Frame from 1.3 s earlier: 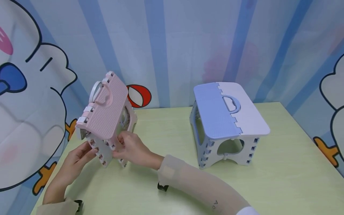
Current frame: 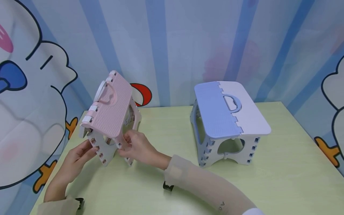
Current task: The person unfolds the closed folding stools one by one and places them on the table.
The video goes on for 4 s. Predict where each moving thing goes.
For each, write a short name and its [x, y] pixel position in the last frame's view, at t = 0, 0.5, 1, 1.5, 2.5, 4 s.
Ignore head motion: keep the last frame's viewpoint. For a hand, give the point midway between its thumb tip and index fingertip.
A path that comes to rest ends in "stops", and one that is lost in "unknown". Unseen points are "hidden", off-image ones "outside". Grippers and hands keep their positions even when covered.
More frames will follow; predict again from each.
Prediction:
pink and white folding stool: [111, 118] [112, 117] [113, 118] [115, 118] [116, 118] [119, 118]
right hand: [124, 143] [127, 143] [128, 143] [129, 143] [132, 143] [138, 143]

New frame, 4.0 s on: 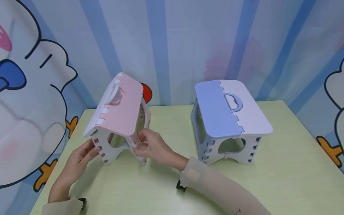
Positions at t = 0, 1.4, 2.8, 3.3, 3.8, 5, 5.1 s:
left hand: [105, 138] [106, 139] [106, 139] [106, 140] [103, 139] [81, 121] [82, 119]
right hand: [138, 142] [142, 143] [145, 143] [145, 143] [144, 142] [153, 110] [151, 107]

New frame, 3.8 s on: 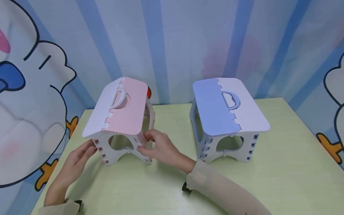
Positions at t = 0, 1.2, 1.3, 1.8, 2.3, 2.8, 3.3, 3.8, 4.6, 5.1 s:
left hand: [103, 138] [80, 121] [81, 119] [90, 107] [105, 105] [113, 104] [113, 104] [114, 104] [115, 105] [117, 105]
right hand: [143, 141] [150, 109] [149, 106] [139, 101] [132, 99] [128, 100] stops

